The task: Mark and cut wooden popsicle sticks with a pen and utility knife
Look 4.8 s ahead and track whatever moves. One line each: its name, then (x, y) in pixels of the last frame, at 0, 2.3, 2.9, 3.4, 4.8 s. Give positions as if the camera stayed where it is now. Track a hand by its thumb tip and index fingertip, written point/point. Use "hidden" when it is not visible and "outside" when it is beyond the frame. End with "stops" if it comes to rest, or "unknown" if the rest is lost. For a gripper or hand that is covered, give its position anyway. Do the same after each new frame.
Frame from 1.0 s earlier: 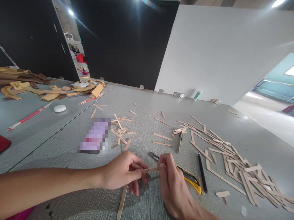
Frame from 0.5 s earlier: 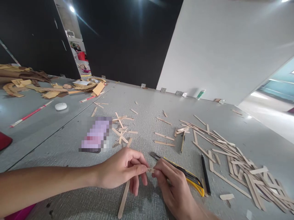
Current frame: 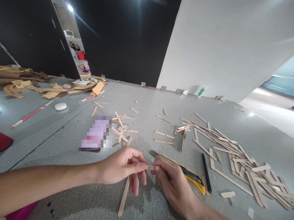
short wooden popsicle stick piece: (150, 167) (143, 173) (144, 173) (144, 172) hidden
yellow and black utility knife: (184, 173) (170, 196) (169, 196) (168, 195) (178, 180)
left hand: (151, 165)/(147, 171) (145, 191)/(156, 167) unknown
right hand: (155, 163)/(155, 177) (176, 198)/(161, 175) (176, 198)/(161, 175) (182, 197)/(159, 175) (182, 192)/(169, 165)

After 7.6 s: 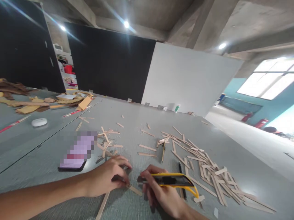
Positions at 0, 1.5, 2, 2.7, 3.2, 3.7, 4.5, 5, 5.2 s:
short wooden popsicle stick piece: (134, 190) (130, 183) (131, 182) (129, 183) (123, 183) (123, 186) (124, 186) (125, 178) (125, 178)
yellow and black utility knife: (171, 181) hidden hidden (164, 174) (161, 180) (158, 176) (161, 184) (161, 179) (162, 178)
left hand: (124, 183)/(130, 186) (124, 204)/(136, 184) (123, 202)/(136, 187) (126, 201)/(132, 178) (124, 197)/(127, 185) (124, 192)/(129, 185) (126, 195)/(132, 178) (124, 182)/(125, 181) (124, 181)/(125, 181)

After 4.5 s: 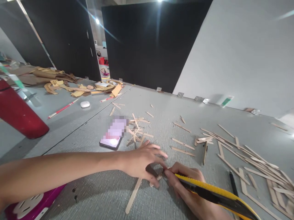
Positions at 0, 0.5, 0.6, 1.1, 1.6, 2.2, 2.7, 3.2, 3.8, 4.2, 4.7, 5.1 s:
short wooden popsicle stick piece: (158, 178) (158, 170) (159, 170) (164, 177) (165, 178) (167, 183) (167, 182) (168, 183) (167, 182) (168, 186) (168, 184) (167, 182)
yellow and black utility knife: (211, 195) (210, 187) (211, 186) (213, 188) (213, 189) (214, 191) (210, 194) (215, 189) (212, 193) (209, 184) (208, 182) (207, 181)
left hand: (160, 188)/(166, 173) (157, 174)/(159, 174) (157, 173)/(159, 173) (155, 167)/(162, 173) (167, 209)/(169, 188) (166, 209)/(173, 188) (167, 207)/(172, 184) (165, 208)/(172, 182) (163, 207)/(171, 180) (163, 207)/(172, 181) (162, 207)/(174, 186) (160, 190)/(174, 188)
right hand: (166, 170)/(172, 186) (167, 168)/(173, 183) (167, 168)/(174, 183) (169, 168)/(177, 183) (168, 169)/(176, 185) (168, 170)/(175, 184) (169, 171)/(170, 184) (171, 170)/(175, 184) (166, 168)/(174, 184) (175, 179)/(160, 169) unknown

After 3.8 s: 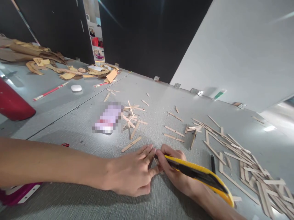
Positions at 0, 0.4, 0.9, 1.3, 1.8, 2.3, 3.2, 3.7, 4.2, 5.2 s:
short wooden popsicle stick piece: (158, 164) (159, 167) (159, 165) (158, 163) (159, 159) (155, 164) (156, 153) (156, 153) stops
yellow and black utility knife: (197, 172) (195, 165) (195, 164) (195, 163) outside (204, 151) stops
wooden stick with dark sanding strip: (193, 139) (193, 139) (193, 139) (193, 139) (193, 139) (193, 139) (166, 153) (161, 154) (158, 154) (156, 146)
left hand: (153, 183)/(162, 162) (153, 184)/(162, 163) (152, 183)/(164, 167) (152, 170)/(164, 168) (149, 169)/(163, 166) (143, 173)/(158, 171) (144, 167)/(161, 159) (146, 170)/(159, 159) (146, 169)/(160, 158) (143, 168)/(157, 156)
right hand: (159, 152)/(164, 165) (165, 161)/(153, 153) unknown

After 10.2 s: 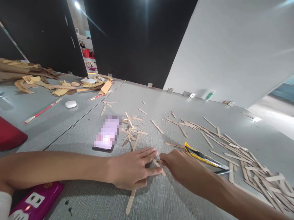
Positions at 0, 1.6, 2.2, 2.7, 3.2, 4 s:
wooden stick with dark sanding strip: hidden hidden hidden (166, 156) (169, 157) (176, 158)
right hand: (175, 163)/(171, 171) (173, 167)/(169, 173) (174, 166)/(166, 170) (179, 168)/(161, 155) (179, 166)/(169, 163) (181, 165)/(178, 166)

